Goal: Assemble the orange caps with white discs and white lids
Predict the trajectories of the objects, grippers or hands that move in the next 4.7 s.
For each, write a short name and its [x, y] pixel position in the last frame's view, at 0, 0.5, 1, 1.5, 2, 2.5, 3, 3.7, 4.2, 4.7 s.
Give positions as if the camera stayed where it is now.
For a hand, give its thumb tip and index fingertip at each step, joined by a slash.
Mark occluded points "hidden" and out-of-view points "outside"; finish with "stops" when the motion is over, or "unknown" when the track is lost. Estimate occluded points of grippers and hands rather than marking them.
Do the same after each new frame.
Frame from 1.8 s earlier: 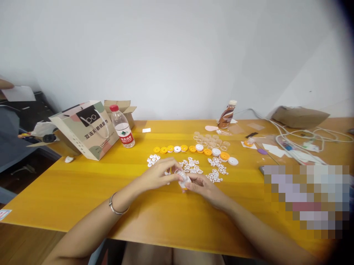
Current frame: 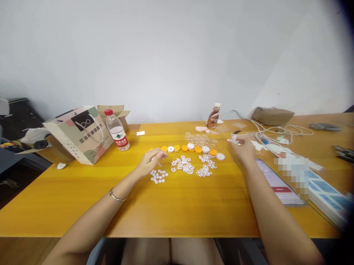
white disc: hidden hidden hidden [147, 160] [158, 171] [173, 185] [173, 185] hidden hidden hidden
orange cap: [164, 149] [164, 149] [164, 149] [164, 149] [164, 149] [157, 149] [170, 172] [174, 183] stops
left hand: [162, 153]/[167, 157] [151, 151]/[153, 153] [146, 153]/[146, 154] [148, 164]/[144, 164] [176, 183]/[173, 184] [161, 152]/[159, 147] [171, 175]/[173, 166] [155, 162]/[156, 163] [158, 163]/[158, 166] [166, 169]/[166, 169]

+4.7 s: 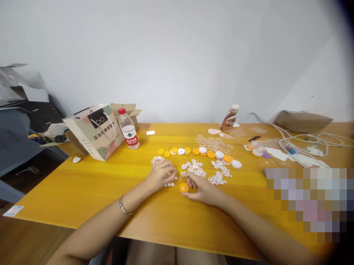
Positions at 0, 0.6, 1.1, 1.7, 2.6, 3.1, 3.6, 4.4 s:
orange cap: [184, 188] [184, 186] [185, 187] [185, 187] [183, 187] [183, 186] [184, 185] [187, 174]
left hand: [175, 172]/[175, 172] [183, 186]/[182, 186] [184, 187]/[184, 187] [184, 187]/[184, 186] [180, 189]/[183, 187] [183, 187]/[181, 187] [184, 184]/[183, 184] [163, 169]/[165, 171]
right hand: [186, 193]/[182, 181] [185, 193]/[184, 185] [185, 192]/[185, 187] [185, 192]/[185, 188] [185, 189]/[182, 188] [185, 189]/[184, 191] [186, 186]/[185, 188] [189, 174]/[188, 173]

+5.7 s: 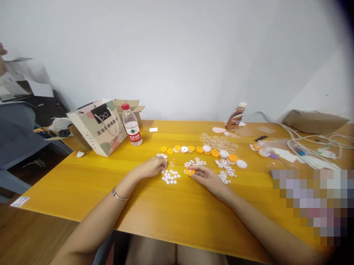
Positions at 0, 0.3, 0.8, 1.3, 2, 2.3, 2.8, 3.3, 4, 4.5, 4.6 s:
orange cap: [191, 172] [190, 173] [190, 173] [188, 175] [190, 173] [191, 174] [188, 176] [184, 180] [186, 176] [189, 173] [189, 172]
small white round gear: hidden hidden [165, 172] [174, 173] [190, 175] [191, 176] [187, 178] [184, 183] [185, 179] hidden hidden
small white round gear: hidden hidden hidden hidden hidden hidden [177, 176] [184, 178] [185, 174] [189, 171] [189, 170]
left hand: [163, 167]/[166, 169] [163, 168]/[165, 170] [165, 170]/[163, 172] [183, 178]/[182, 179] [175, 172]/[179, 172] [174, 178]/[174, 178] [176, 177]/[176, 178] [183, 177]/[184, 178] [183, 170]/[181, 169] [185, 175]/[188, 173] [185, 175]/[188, 173]
right hand: [191, 174]/[188, 169] [191, 175]/[188, 171] [191, 176]/[188, 171] [188, 180]/[185, 171] [190, 176]/[189, 169] [190, 175]/[191, 170] [188, 179]/[187, 171] [186, 183]/[185, 175] [187, 179]/[185, 170] [188, 177]/[186, 168] [189, 176]/[186, 168]

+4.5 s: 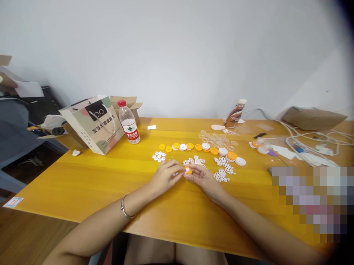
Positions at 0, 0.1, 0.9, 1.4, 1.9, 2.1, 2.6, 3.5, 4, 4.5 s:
orange cap: [188, 172] [188, 171] [188, 173] [187, 173] [186, 173] [187, 174] [186, 171] [187, 181] stops
left hand: [183, 173]/[187, 171] [183, 173]/[187, 172] [185, 174]/[183, 174] [186, 172]/[184, 173] [186, 171]/[182, 168] [187, 171]/[182, 169] [184, 170]/[181, 167] [182, 182]/[183, 185] [184, 180]/[187, 181] [186, 179]/[185, 179]
right hand: [187, 176]/[185, 167] [188, 175]/[185, 166] [186, 171]/[189, 171] [187, 170]/[186, 167] [187, 171]/[186, 168] [187, 171]/[186, 168] [187, 176]/[185, 166] [186, 183]/[188, 176] stops

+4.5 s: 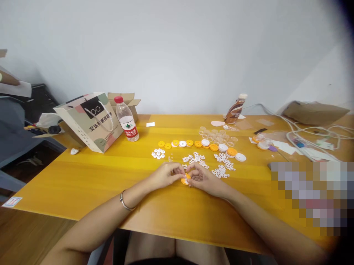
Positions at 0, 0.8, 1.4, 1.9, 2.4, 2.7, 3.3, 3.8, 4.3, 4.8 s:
orange cap: [186, 179] [185, 175] [189, 169] [190, 169] [190, 166] [192, 166] [191, 169] [190, 171] [189, 167] [187, 168]
white lid: [205, 142] [205, 142] [205, 142] [208, 141] [181, 158] [185, 164] [187, 168] [186, 170] [182, 165] [183, 194]
small white round gear: hidden [184, 174] [189, 167] [189, 167] [190, 163] hidden hidden hidden hidden [187, 166]
left hand: [186, 176]/[184, 176] [186, 171]/[184, 171] [195, 143]/[196, 142] [206, 142]/[207, 143] [181, 157]/[184, 150] [188, 167]/[187, 159] [190, 173]/[189, 162] [190, 175]/[189, 165] [186, 170]/[184, 161] [189, 206]/[189, 189]
right hand: [187, 180]/[189, 173] [188, 181]/[185, 170] [190, 177]/[188, 164] [191, 177]/[189, 165] [190, 172]/[191, 161] [189, 171]/[191, 161] [188, 174]/[189, 164] [188, 175]/[187, 166] [186, 172]/[187, 164] [188, 172]/[186, 163]

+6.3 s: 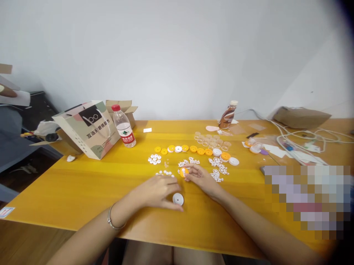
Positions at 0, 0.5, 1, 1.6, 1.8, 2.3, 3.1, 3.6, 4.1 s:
orange cap: [184, 172] [183, 171] [183, 175] [181, 179] [179, 180] hidden hidden hidden hidden
white lid: [178, 199] [174, 170] [179, 175] [178, 179] [175, 180] [182, 194] stops
small white plastic clip: hidden hidden hidden hidden hidden hidden [208, 163] [192, 168] [187, 171]
left hand: [181, 206]/[181, 190] [173, 174]/[176, 164] [177, 180]/[183, 170] [175, 183]/[183, 174] [176, 186]/[183, 175] [182, 200]/[189, 189] [180, 174]/[182, 174] [179, 168]/[177, 167] [181, 171]/[183, 165]
right hand: [185, 175]/[183, 168] [183, 176]/[184, 168] [180, 181]/[182, 173] [179, 184]/[179, 176] [179, 186]/[179, 176] [211, 156]/[211, 156] [208, 162]/[212, 163] [190, 166]/[195, 167] [186, 172]/[187, 176]

